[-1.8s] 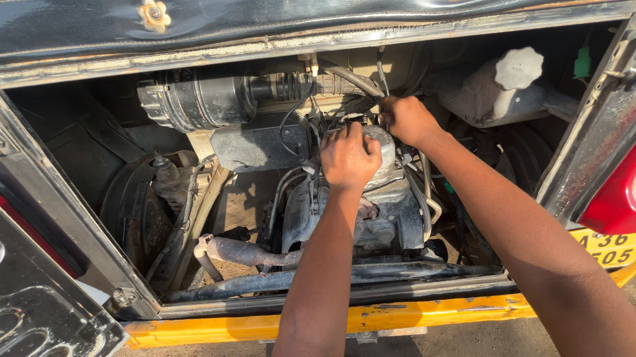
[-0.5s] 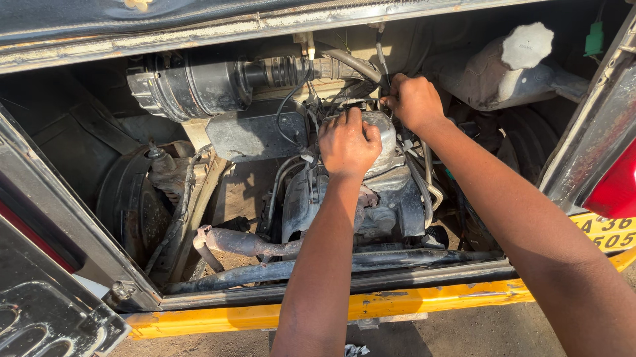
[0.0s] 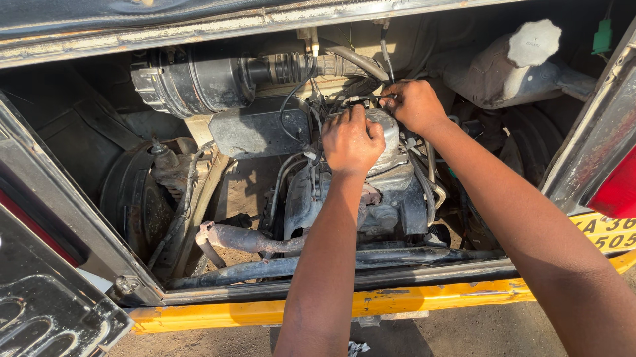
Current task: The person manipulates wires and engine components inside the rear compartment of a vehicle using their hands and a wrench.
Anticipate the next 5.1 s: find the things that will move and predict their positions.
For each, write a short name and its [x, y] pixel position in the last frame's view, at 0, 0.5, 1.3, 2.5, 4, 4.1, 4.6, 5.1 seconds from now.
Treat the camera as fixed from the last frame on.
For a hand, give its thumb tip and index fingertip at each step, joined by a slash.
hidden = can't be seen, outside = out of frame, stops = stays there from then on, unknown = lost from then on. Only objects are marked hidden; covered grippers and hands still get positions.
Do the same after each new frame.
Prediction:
right hand: [388, 104]/[385, 97] [388, 100]/[389, 99] [386, 96]/[394, 94] [388, 97]/[394, 96] [393, 99]/[384, 87] [397, 102]/[386, 91] [386, 103]/[388, 95] [399, 95]/[395, 92]

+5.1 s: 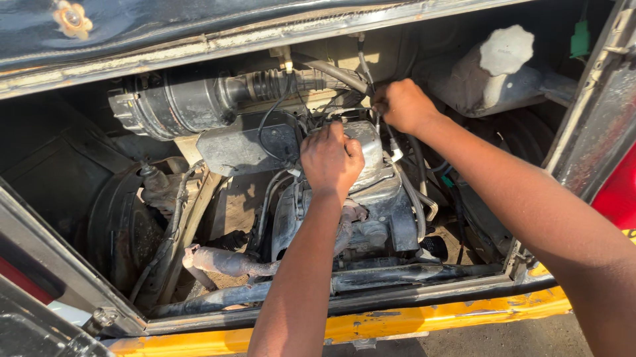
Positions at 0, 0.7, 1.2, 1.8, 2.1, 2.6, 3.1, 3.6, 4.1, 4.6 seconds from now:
left hand: [348, 139]/[341, 136] [345, 140]/[340, 127] [379, 119]/[372, 115] [379, 117]/[374, 107] [378, 115]/[373, 109] [386, 116]/[375, 114] [388, 118]/[369, 116] stops
right hand: [378, 107]/[374, 104] [381, 112]/[372, 107] [382, 112]/[378, 103] [385, 107]/[382, 101] [387, 107]/[383, 102] [383, 108]/[388, 104] [383, 113]/[377, 97] [383, 110]/[372, 100] [378, 105]/[381, 105] [381, 106]/[378, 101]

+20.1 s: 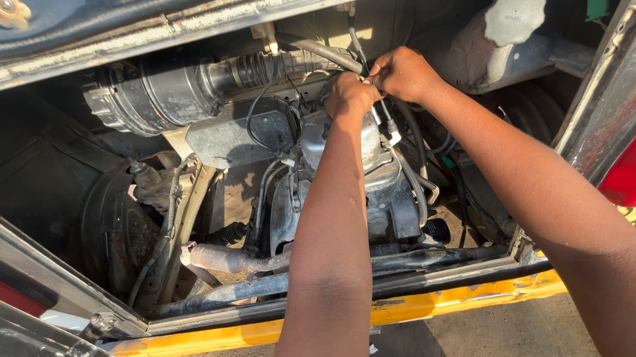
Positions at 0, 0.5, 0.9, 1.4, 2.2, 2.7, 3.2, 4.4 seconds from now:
left hand: [386, 93]/[365, 92] [367, 75]/[352, 77] [371, 85]/[365, 80] [377, 80]/[368, 77] [377, 81]/[369, 78] [375, 77]/[372, 78] [371, 81]/[372, 83] [370, 81]/[368, 77]
right hand: [369, 82]/[373, 84] [384, 69]/[379, 61] [396, 93]/[394, 89] [397, 89]/[390, 86] [395, 91]/[391, 89] [389, 88]/[385, 82] [386, 90]/[374, 80] [384, 93]/[393, 89]

